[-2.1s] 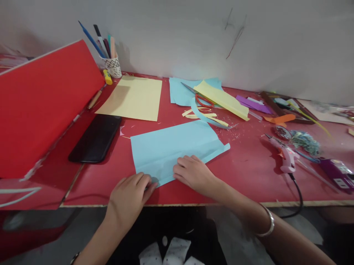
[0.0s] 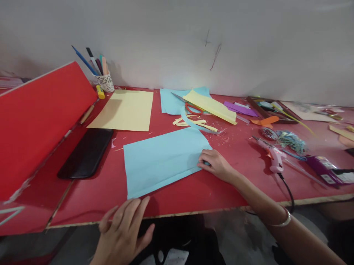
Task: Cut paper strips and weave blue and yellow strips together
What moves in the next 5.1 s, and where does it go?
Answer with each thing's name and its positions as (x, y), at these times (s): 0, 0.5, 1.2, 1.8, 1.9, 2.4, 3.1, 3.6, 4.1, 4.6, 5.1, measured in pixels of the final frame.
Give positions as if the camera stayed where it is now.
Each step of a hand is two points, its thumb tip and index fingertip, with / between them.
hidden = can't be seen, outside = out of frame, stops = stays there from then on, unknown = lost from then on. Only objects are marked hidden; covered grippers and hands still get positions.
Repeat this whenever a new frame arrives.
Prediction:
light blue paper sheet with folded edge: (165, 159) (162, 156) (165, 156) (164, 156) (164, 156) (165, 154) (162, 153) stops
left hand: (149, 218)/(150, 196) (183, 207)/(176, 180) (136, 211)/(134, 188) (135, 212)/(132, 188) (134, 213)/(131, 189) (143, 193)/(146, 178) (193, 172)/(189, 173) (188, 171)/(186, 171) (168, 173)/(166, 176) stops
right hand: (196, 163)/(202, 167) (191, 165)/(195, 169) (154, 207)/(153, 178) (189, 194)/(189, 168) (203, 186)/(203, 163) (211, 177)/(208, 162) (209, 169)/(211, 172) (209, 167)/(211, 173) (203, 168)/(207, 172) (183, 175)/(193, 167) (194, 171)/(197, 171)

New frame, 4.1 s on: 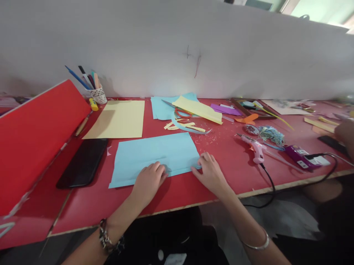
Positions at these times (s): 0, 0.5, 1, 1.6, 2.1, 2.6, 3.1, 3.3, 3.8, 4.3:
left hand: (162, 174)/(160, 177) (163, 172)/(162, 177) (164, 173)/(162, 178) (162, 174)/(160, 178) (136, 180)/(131, 186) (113, 187)/(108, 193) (161, 205)/(166, 179) (147, 210)/(150, 184) (136, 218)/(135, 191) (112, 217)/(113, 191)
right hand: (193, 166)/(198, 169) (176, 174)/(185, 166) (185, 170)/(189, 170) (192, 166)/(196, 170) (201, 164)/(205, 169) (201, 163)/(205, 169) (201, 163)/(205, 170) (202, 163)/(201, 168) (126, 228)/(132, 187) (191, 190)/(189, 166)

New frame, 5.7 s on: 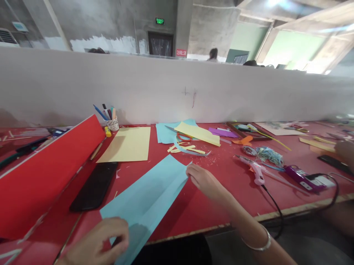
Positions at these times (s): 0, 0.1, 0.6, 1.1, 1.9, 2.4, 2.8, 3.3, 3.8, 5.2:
light blue paper sheet with folded edge: (147, 202) (147, 203) (146, 209) (155, 216) (158, 223) (156, 224) (158, 224) (159, 224) (156, 225) (156, 226)
left hand: (127, 245)/(118, 255) (137, 215)/(129, 228) (166, 151)/(166, 154) (172, 157)/(171, 161) (174, 156)/(171, 164) (173, 155)/(170, 163) (173, 156)/(168, 164) (174, 159)/(173, 165) (172, 157)/(170, 164) (167, 156)/(166, 162)
right hand: (193, 176)/(189, 181) (187, 172)/(183, 176) (172, 164)/(169, 168) (172, 157)/(175, 162) (174, 157)/(176, 163) (171, 156)/(174, 163) (172, 158)/(176, 165) (172, 156)/(176, 165) (173, 162)/(175, 168) (174, 156)/(176, 169)

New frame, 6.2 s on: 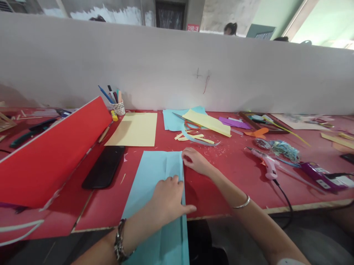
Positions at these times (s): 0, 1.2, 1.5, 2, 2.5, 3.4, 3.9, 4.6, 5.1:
light blue paper sheet with folded edge: (155, 199) (173, 178) (167, 199) (147, 188) (161, 184) (188, 172) (157, 165) (178, 179) (178, 189)
left hand: (190, 205)/(180, 193) (163, 196)/(156, 209) (157, 196)/(151, 207) (126, 183)/(121, 195) (149, 176)/(145, 183) (113, 162)/(110, 174) (136, 145)/(148, 155) (167, 158)/(166, 157) (159, 151)/(150, 141)
right hand: (185, 161)/(183, 163) (166, 196)/(171, 200) (177, 186)/(184, 196) (222, 160)/(221, 169) (179, 171)/(182, 177) (213, 160)/(216, 169) (205, 142)/(195, 148) (188, 147)/(193, 145) (188, 151)/(192, 148)

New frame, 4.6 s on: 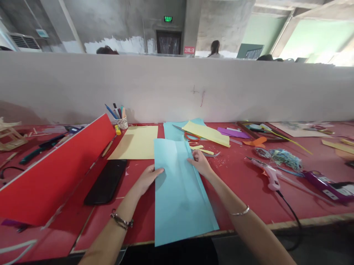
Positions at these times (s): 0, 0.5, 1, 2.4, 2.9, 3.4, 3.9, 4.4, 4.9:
light blue paper sheet with folded edge: (178, 191) (178, 202) (178, 214) (187, 200) (186, 210) (186, 208) (187, 209) (186, 210) (186, 212)
left hand: (167, 170)/(166, 169) (159, 163)/(150, 153) (170, 156)/(161, 163) (158, 155)/(156, 163) (160, 166)/(161, 163) (160, 167)/(164, 169) (168, 175)/(171, 169) stops
right hand: (187, 159)/(192, 156) (187, 162)/(190, 160) (180, 168)/(185, 167) (185, 179)/(181, 165) (196, 178)/(193, 172) (175, 164)/(175, 169) (172, 164)/(173, 168) (172, 164)/(174, 167) (175, 163)/(177, 168)

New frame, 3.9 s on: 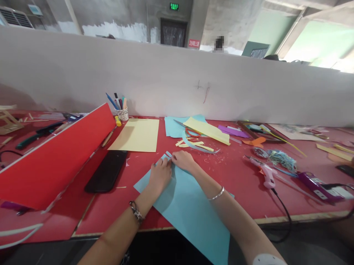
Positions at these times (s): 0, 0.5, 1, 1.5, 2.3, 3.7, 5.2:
right hand: (173, 158)/(173, 161) (173, 158)/(174, 161) (176, 157)/(178, 162) (178, 162)/(180, 165) (183, 161)/(183, 164) (189, 170)/(193, 174) (200, 173)/(203, 181)

